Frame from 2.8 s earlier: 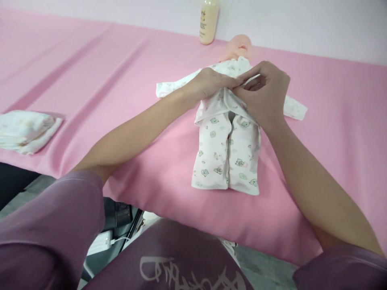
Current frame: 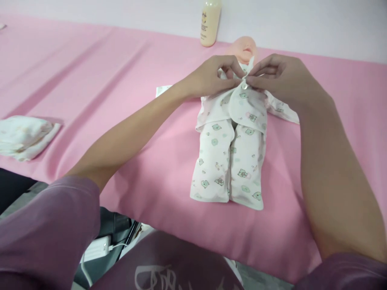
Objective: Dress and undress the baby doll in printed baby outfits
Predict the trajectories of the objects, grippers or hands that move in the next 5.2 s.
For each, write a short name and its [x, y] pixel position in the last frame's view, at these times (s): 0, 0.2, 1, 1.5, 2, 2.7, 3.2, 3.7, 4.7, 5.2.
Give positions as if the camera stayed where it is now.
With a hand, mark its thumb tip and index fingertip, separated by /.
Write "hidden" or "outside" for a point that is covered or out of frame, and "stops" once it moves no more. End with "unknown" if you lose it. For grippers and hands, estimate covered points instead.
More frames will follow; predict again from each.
left hand: [242, 81]/[244, 82] [242, 83]/[239, 85] [249, 81]/[242, 76] [254, 77]/[244, 75] [242, 73]/[241, 70] [244, 69]/[241, 69] [246, 70]/[242, 68] unknown
right hand: [244, 85]/[251, 76] [244, 85]/[251, 76] [251, 80]/[252, 69] [245, 80]/[252, 78] [247, 77]/[255, 72] [249, 75]/[253, 72] [253, 78]/[252, 70] [245, 75]/[254, 69] [246, 76]/[253, 70] [245, 69]/[251, 70]

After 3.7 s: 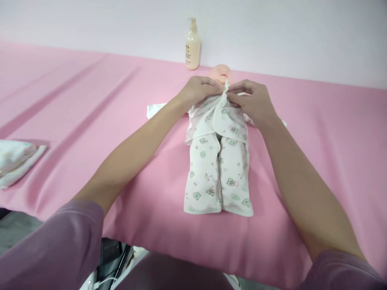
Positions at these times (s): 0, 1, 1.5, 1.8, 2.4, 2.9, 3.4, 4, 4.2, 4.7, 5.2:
right hand: [222, 96]/[229, 91] [224, 96]/[229, 92] [222, 91]/[227, 91] [223, 93]/[226, 92] [224, 92]/[229, 94] [227, 89]/[230, 89] [225, 86]/[226, 86] [225, 79]/[224, 82] [223, 80]/[222, 82] [222, 79]/[221, 85] [222, 81]/[220, 88]

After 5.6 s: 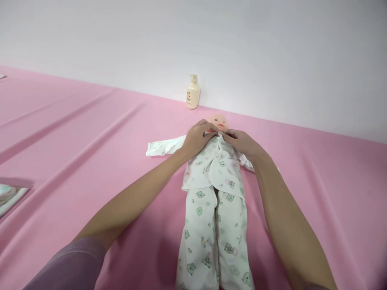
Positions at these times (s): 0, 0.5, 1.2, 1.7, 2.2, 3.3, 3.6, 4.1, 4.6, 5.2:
white printed baby shirt: [215, 162] [214, 162] [215, 162] [214, 162] [214, 163] [214, 160] [217, 159] [218, 169] [214, 163] [214, 165]
left hand: [214, 132]/[217, 132] [220, 129]/[216, 133] [217, 131]/[215, 134] [220, 133]/[219, 133] [220, 133]/[219, 134] [203, 190]/[203, 181] [203, 185]/[204, 183] [198, 195]/[201, 187] [184, 187]/[177, 188] [176, 185]/[171, 182]
right hand: [218, 134]/[216, 135] [218, 132]/[217, 136] [220, 133]/[218, 134] [221, 131]/[223, 130] [221, 135]/[223, 131] [223, 193]/[218, 185] [236, 187]/[232, 186] [235, 205]/[233, 202] [245, 199]/[245, 200] [259, 202]/[258, 201]

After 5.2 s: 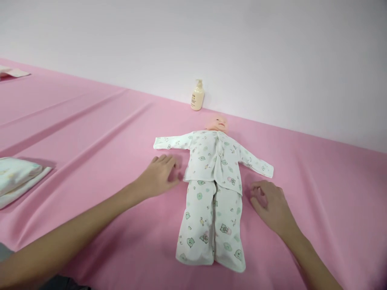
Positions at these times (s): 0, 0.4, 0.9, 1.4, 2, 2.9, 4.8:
left hand: [179, 174]/[175, 171] [183, 147]/[181, 138] [179, 142]/[177, 134] unknown
right hand: [253, 193]/[252, 192] [246, 163]/[254, 151] [247, 163]/[249, 156] [262, 165]/[261, 156] [269, 165]/[269, 156] unknown

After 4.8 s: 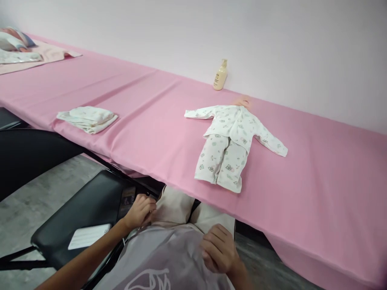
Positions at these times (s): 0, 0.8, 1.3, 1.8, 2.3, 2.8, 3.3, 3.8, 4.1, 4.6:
left hand: [153, 208]/[155, 210] [119, 189]/[122, 188] [121, 189]/[122, 188] [129, 187]/[122, 188] [128, 186]/[122, 188] [180, 225]/[179, 223] [234, 128]/[231, 131] [241, 121]/[236, 123] [243, 120]/[235, 122] [239, 119]/[238, 120]
right hand: [201, 247]/[202, 249] [198, 220]/[196, 229] [200, 217]/[197, 226] [200, 215]/[197, 224] [201, 215]/[198, 224] [209, 235]/[203, 241] [250, 147]/[251, 150] [237, 120]/[239, 125] [238, 120]/[241, 125] [240, 119]/[239, 125]

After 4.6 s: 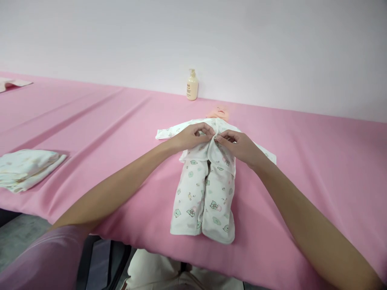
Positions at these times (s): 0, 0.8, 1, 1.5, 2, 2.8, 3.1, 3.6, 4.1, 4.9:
left hand: [213, 137]/[214, 137] [214, 140]/[213, 136] [215, 138]/[213, 138] [220, 121]/[210, 127] [219, 120]/[210, 127] [216, 118]/[216, 125] [217, 116]/[213, 121] [219, 117]/[213, 122] [221, 116]/[216, 120] [220, 114]/[217, 120]
right hand: [215, 137]/[216, 142] [215, 135]/[221, 142] [219, 135]/[225, 143] [218, 125]/[219, 126] [215, 125]/[223, 130] [215, 124]/[223, 130] [222, 121]/[226, 127] [217, 120]/[219, 121] [217, 120]/[226, 124] [221, 119]/[223, 123]

